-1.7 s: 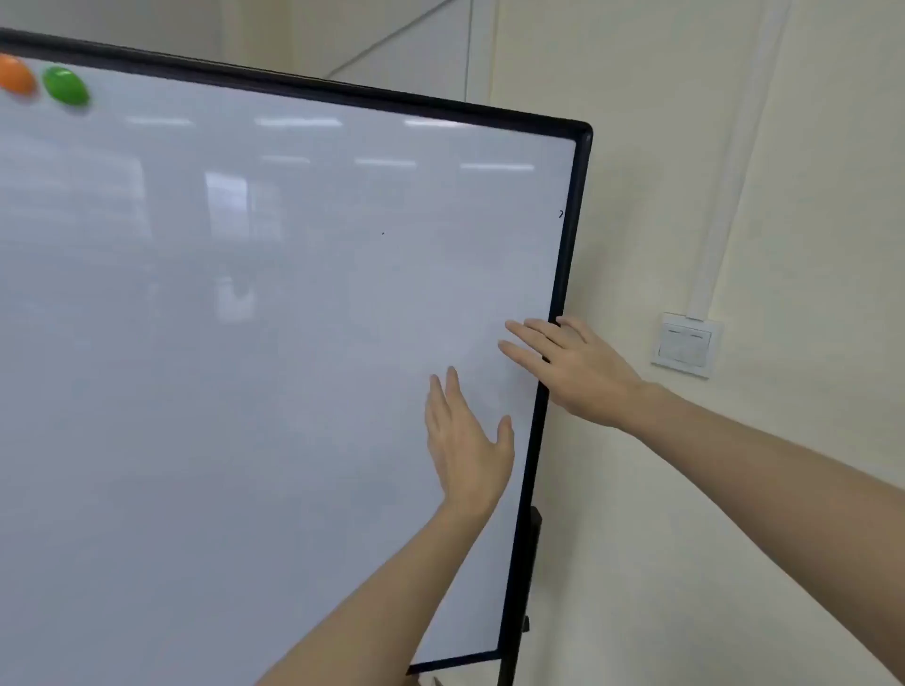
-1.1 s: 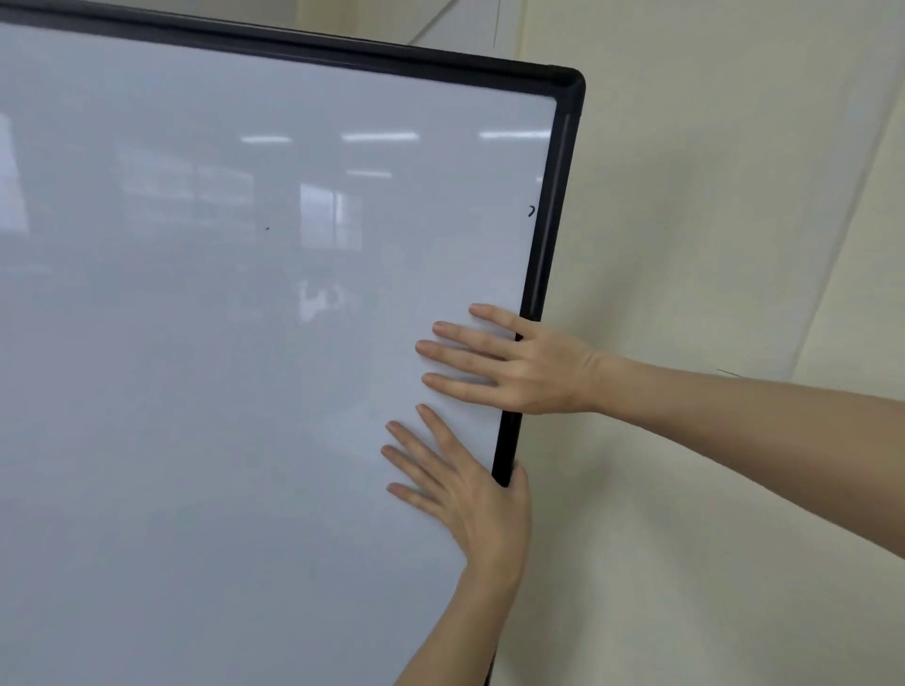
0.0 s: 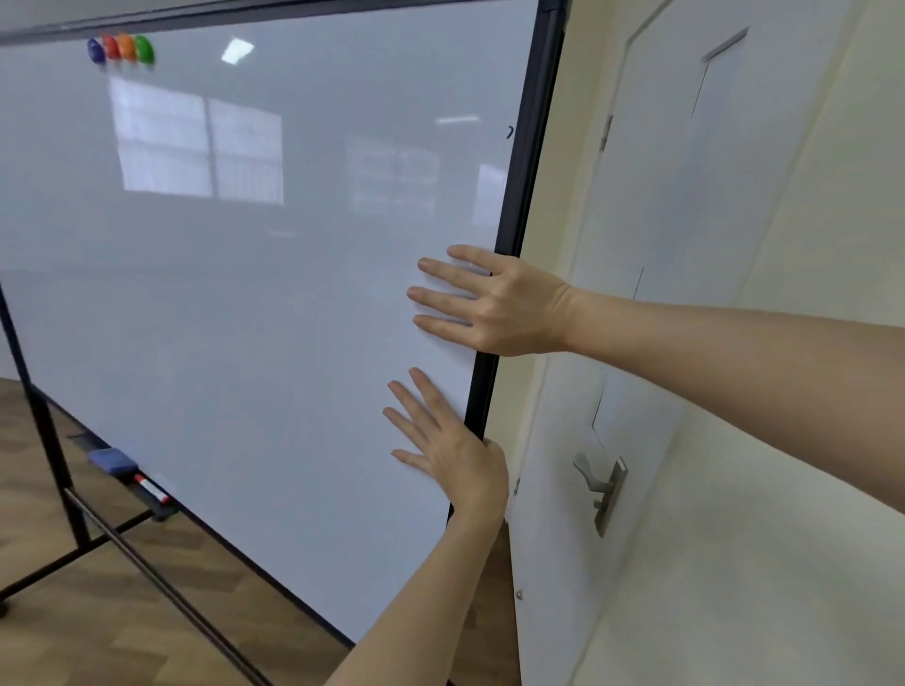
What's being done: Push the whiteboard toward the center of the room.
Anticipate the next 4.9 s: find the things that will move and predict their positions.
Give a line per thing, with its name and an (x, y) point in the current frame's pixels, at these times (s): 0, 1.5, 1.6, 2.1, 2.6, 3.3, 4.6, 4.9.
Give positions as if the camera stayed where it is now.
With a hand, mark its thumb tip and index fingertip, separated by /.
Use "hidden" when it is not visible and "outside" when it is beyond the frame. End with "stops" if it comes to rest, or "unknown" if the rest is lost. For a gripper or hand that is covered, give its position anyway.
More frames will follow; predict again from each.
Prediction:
black-framed rolling whiteboard: (262, 297) (111, 239) (99, 234) (68, 222) (58, 211) (46, 201) outside outside
left hand: (460, 460)/(409, 376) (243, 318)/(201, 267) (227, 313)/(186, 263) (177, 289)/(137, 245) (158, 270)/(124, 230) (142, 248)/(112, 213) (73, 217)/(46, 189) (60, 213)/(34, 185)
right hand: (450, 301)/(430, 303) (223, 221)/(220, 225) (205, 218)/(205, 220) (152, 204)/(153, 207) (134, 193)/(139, 198) (127, 185)/(125, 188) (62, 171)/(55, 170) (46, 166)/(47, 168)

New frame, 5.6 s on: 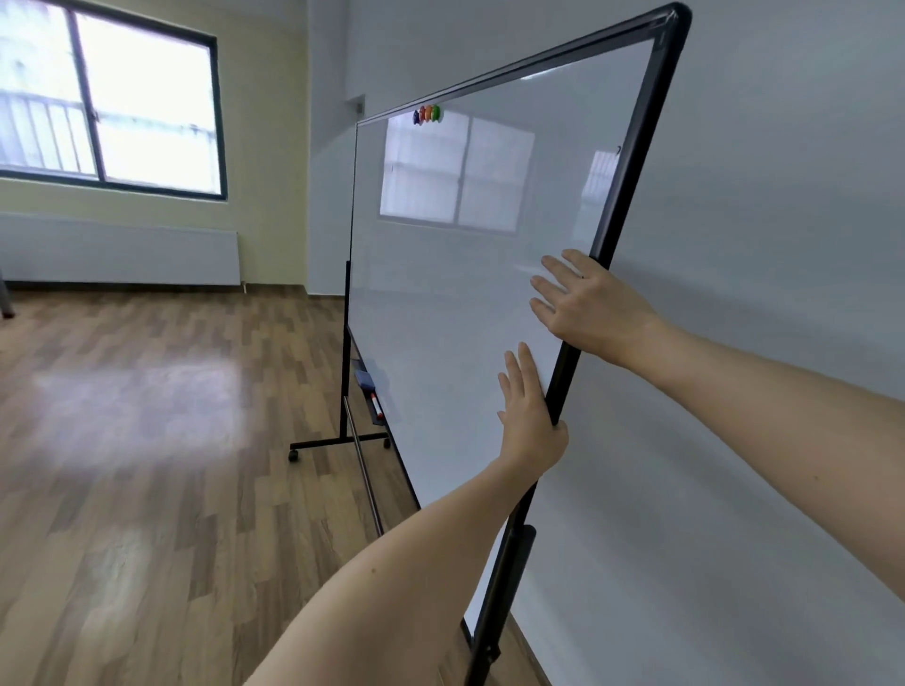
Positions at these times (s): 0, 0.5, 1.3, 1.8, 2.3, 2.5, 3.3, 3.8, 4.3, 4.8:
black-framed rolling whiteboard: (450, 287) (440, 255) (435, 234) (416, 222) (401, 215) (398, 211) (384, 203) (368, 199) (358, 195) (355, 192)
left hand: (542, 427)/(520, 346) (505, 362)/(492, 303) (472, 302)/(464, 261) (454, 281)/(447, 246) (436, 266)/(430, 235) (430, 260)/(423, 231) (407, 245)/(403, 221) (394, 239)/(390, 215) (384, 235)/(380, 210) (376, 229)/(373, 208)
right hand: (576, 294)/(567, 295) (533, 263)/(524, 262) (494, 233)/(492, 236) (470, 223)/(467, 224) (452, 219)/(446, 217) (445, 216)/(440, 214) (421, 204)/(419, 207) (406, 201)/(404, 201) (396, 199)/(393, 199) (389, 195)/(386, 197)

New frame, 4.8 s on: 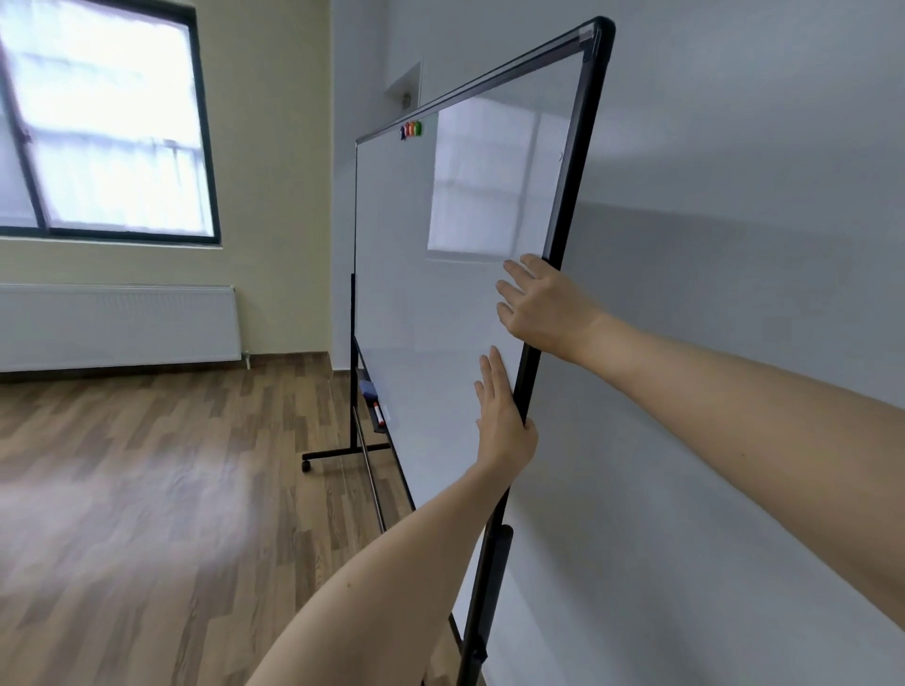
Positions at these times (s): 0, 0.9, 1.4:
black-framed rolling whiteboard: (427, 297) (414, 278) (410, 276)
left hand: (507, 428)/(492, 349) (476, 381)/(462, 319) (481, 379)/(461, 318)
right hand: (559, 305)/(550, 314) (515, 280)/(507, 288) (510, 280)/(501, 283)

